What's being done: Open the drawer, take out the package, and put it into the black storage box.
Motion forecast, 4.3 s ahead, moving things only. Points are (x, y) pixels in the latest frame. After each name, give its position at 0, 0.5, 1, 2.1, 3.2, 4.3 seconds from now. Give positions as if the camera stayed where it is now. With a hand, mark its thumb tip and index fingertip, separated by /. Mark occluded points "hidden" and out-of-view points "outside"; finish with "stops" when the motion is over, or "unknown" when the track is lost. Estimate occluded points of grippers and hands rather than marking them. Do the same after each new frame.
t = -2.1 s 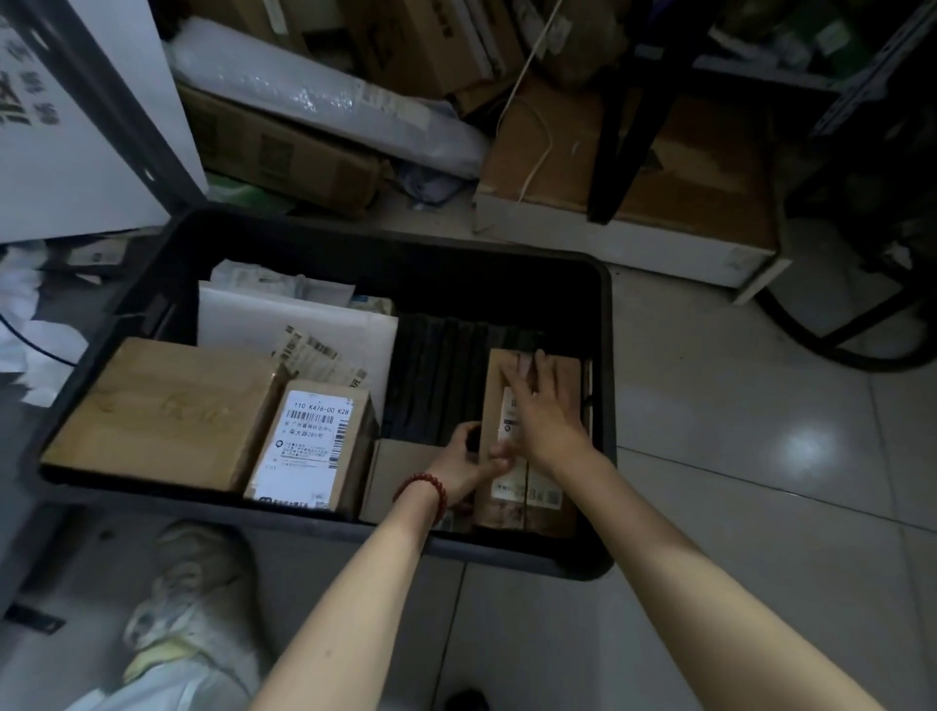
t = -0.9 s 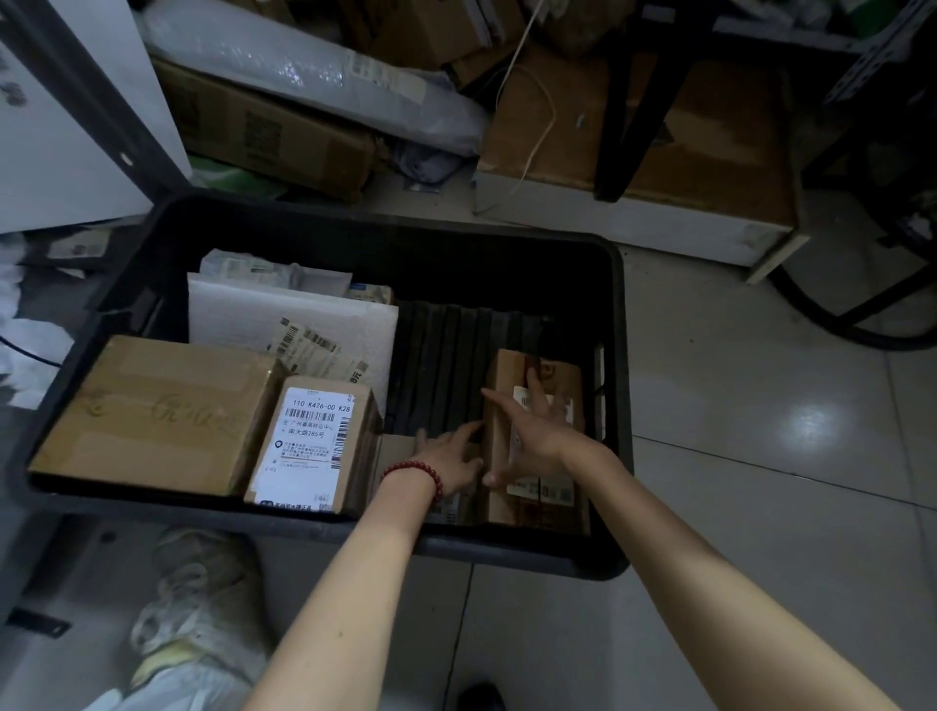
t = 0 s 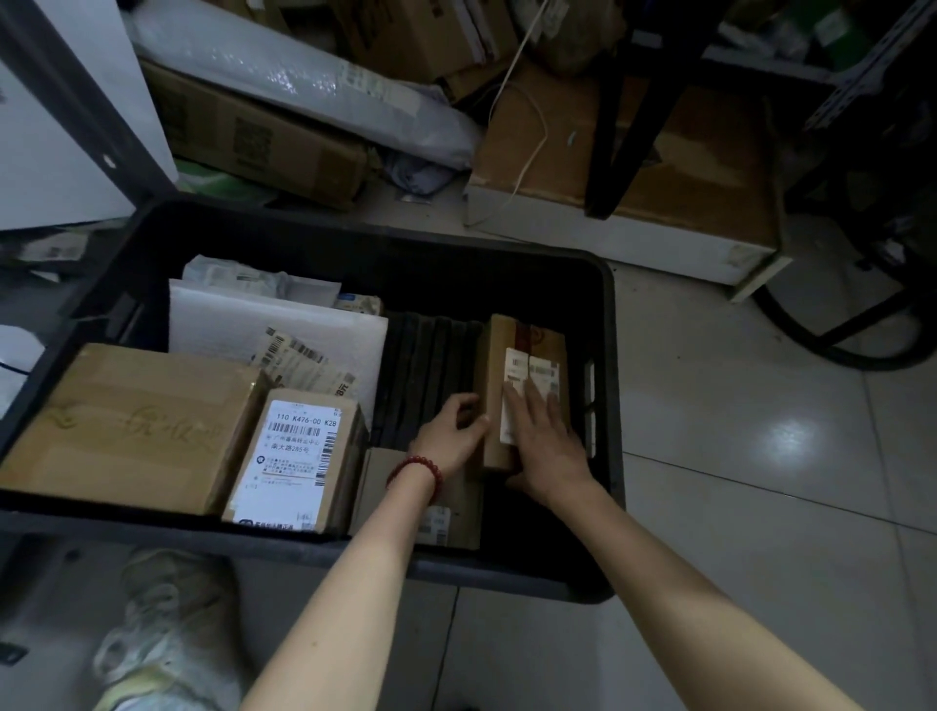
long cardboard box with dark tape and white label: (526, 394) (525, 370) (523, 357) stops
left hand: (490, 415)/(477, 395) (466, 422)/(454, 401) (176, 340)/(151, 315) outside outside unknown
right hand: (505, 479)/(509, 381) (489, 408)/(511, 392) (228, 364)/(294, 331) outside outside outside

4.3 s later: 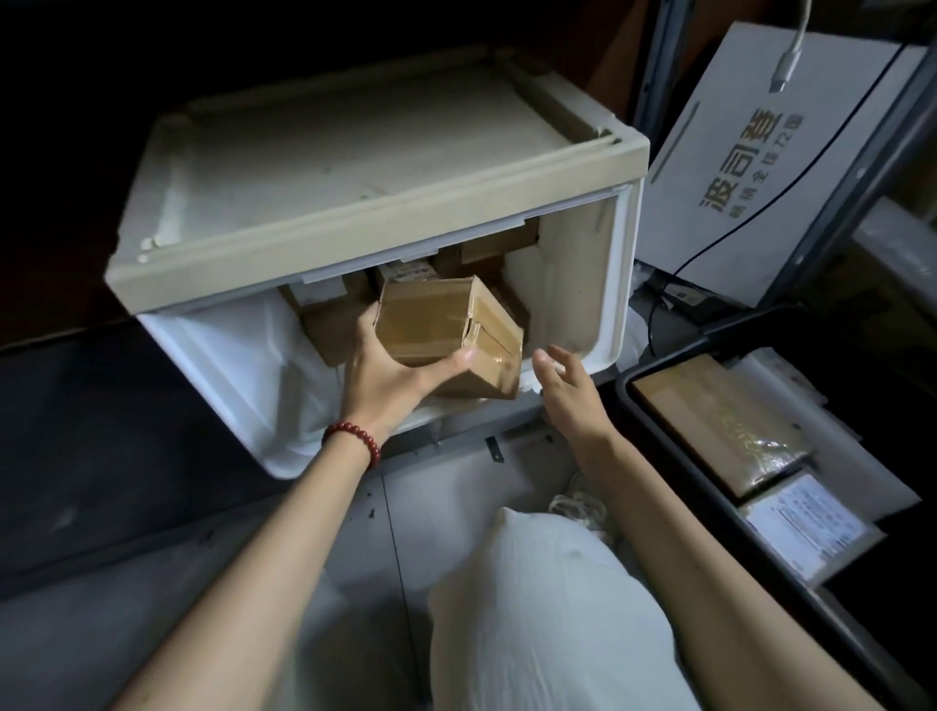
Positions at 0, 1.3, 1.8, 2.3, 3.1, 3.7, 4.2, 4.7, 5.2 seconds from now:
cardboard box with scribbled label: (448, 337) (495, 372) (487, 362) (537, 377) (749, 404) outside outside outside outside
left hand: (472, 355)/(391, 297) (462, 320)/(432, 326) (445, 319)/(422, 334) (541, 385)/(482, 311) (756, 388)/(691, 408) outside outside outside outside/(915, 514)
right hand: (536, 348)/(543, 343) (532, 390)/(551, 358) (500, 403)/(533, 362) (563, 411)/(603, 369) (773, 417)/(741, 408) outside outside outside outside

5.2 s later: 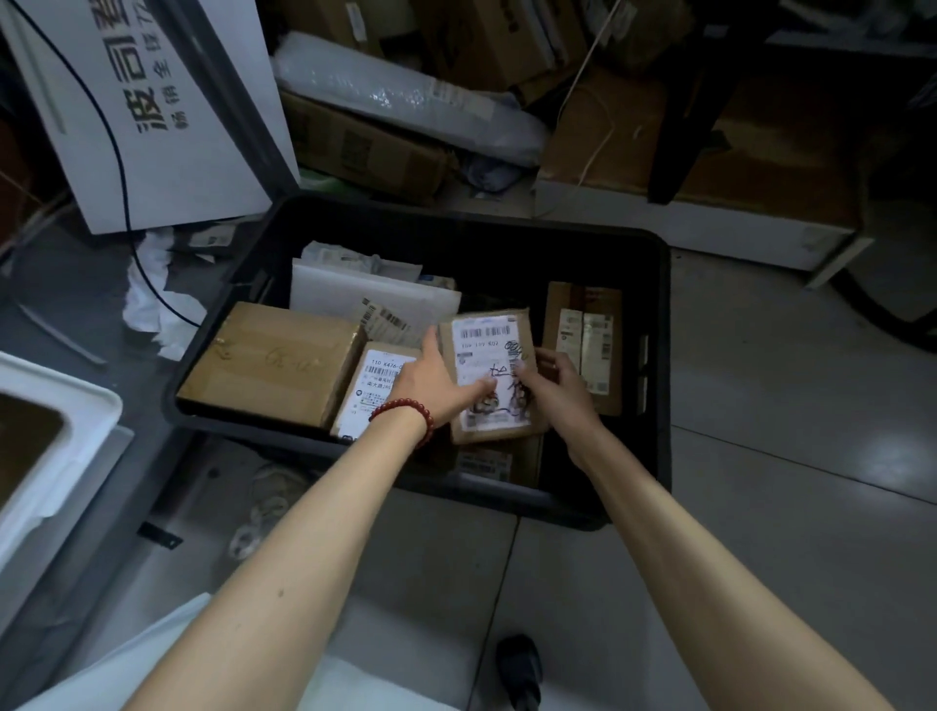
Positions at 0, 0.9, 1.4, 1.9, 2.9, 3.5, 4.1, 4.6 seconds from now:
cardboard box with scribbled label: (492, 375) (501, 427) (498, 440) (469, 435) stops
left hand: (491, 379)/(436, 327) (530, 439)/(516, 366) (524, 431)/(494, 380) (456, 356)/(432, 319) outside outside outside outside
right hand: (516, 360)/(528, 349) (540, 417)/(558, 412) (539, 421)/(546, 407) (515, 393)/(536, 360) outside outside outside outside

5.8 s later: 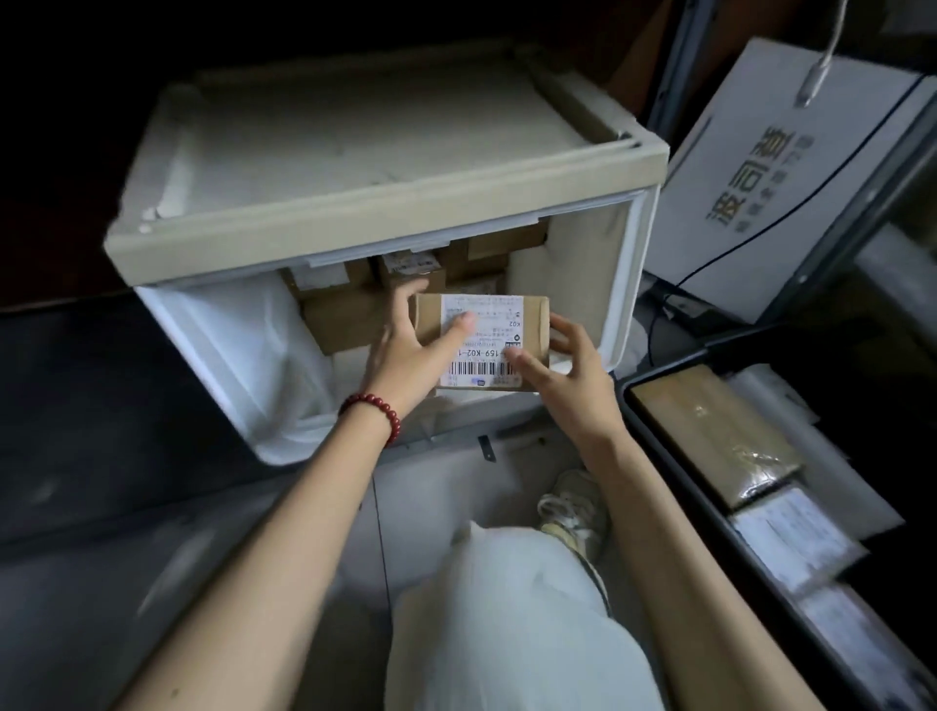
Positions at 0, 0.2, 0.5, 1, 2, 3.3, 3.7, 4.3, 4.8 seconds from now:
small cardboard box with barcode label: (482, 342) (486, 376) (462, 374) (486, 366) (497, 343) (607, 387) (909, 415) outside outside
left hand: (471, 311)/(432, 279) (477, 344)/(435, 313) (480, 350)/(408, 309) (482, 386)/(429, 301) (483, 359)/(437, 307) (580, 353)/(549, 316) (881, 369)/(845, 294) outside outside
right hand: (507, 347)/(537, 313) (519, 383)/(546, 338) (501, 432)/(543, 344) (503, 439)/(549, 369) (510, 429)/(560, 358) (626, 407)/(653, 376) (902, 442)/outside outside outside

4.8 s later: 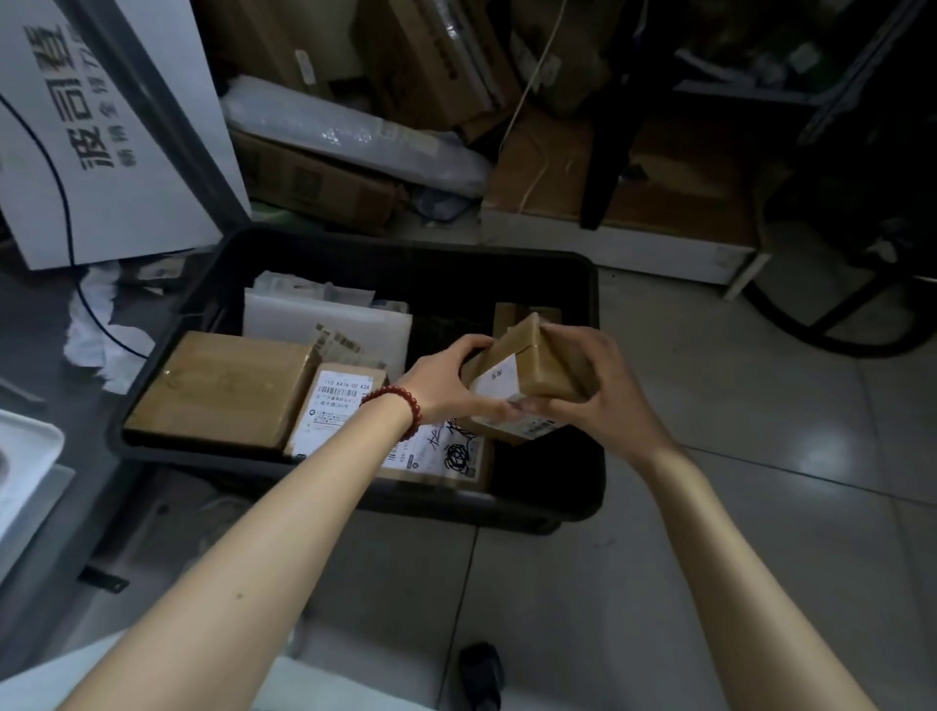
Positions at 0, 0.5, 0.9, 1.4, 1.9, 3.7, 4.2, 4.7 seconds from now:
small cardboard box with barcode label: (524, 381) (548, 428) (537, 454) (526, 474) (526, 474) hidden hidden hidden
left hand: (515, 413)/(495, 338) (532, 470)/(534, 377) (513, 433)/(512, 388) (343, 372)/(330, 363) outside unknown
right hand: (524, 405)/(544, 325) (538, 463)/(547, 369) (535, 464)/(542, 402) (405, 390)/(418, 347) outside outside outside outside

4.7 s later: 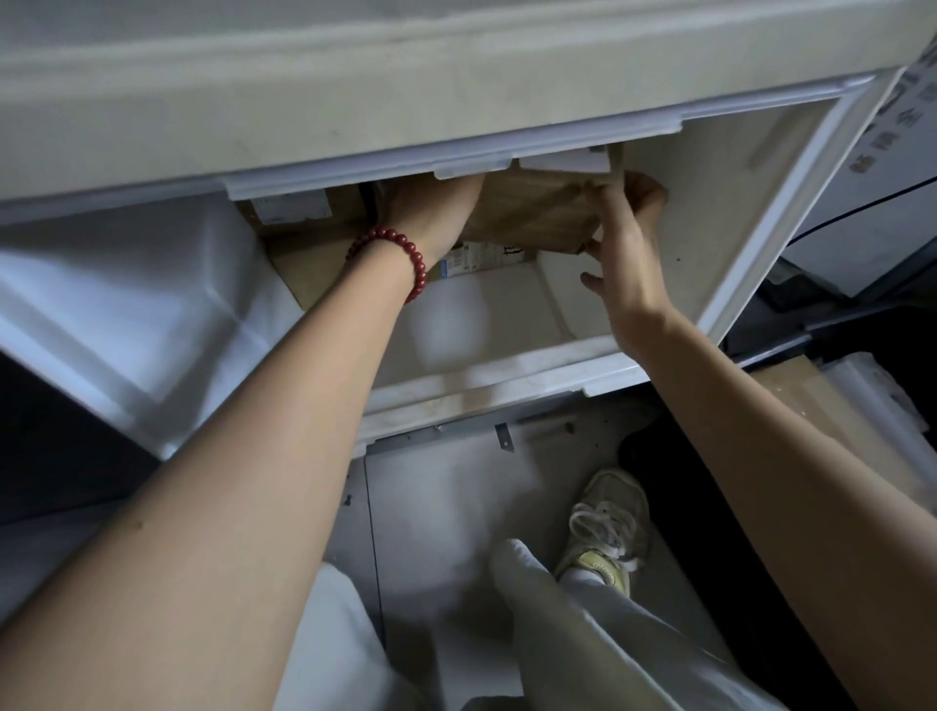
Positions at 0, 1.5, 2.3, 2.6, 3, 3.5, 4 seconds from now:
wide creased cardboard box with white shipping label: (539, 198) (546, 398) (540, 435) (519, 427) (570, 432) (489, 438) (558, 437)
left hand: (473, 149)/(481, 173) (543, 405)/(411, 317) (519, 414)/(418, 328) (523, 426)/(397, 349) (568, 500)/(513, 364) (560, 452)/(389, 335) (551, 402)/(435, 310)
right hand: (589, 179)/(603, 177) (622, 434)/(625, 382) (598, 456)/(625, 416) (562, 480)/(608, 429) (604, 470)/(627, 440) (637, 455)/(610, 391) (685, 419)/(656, 358)

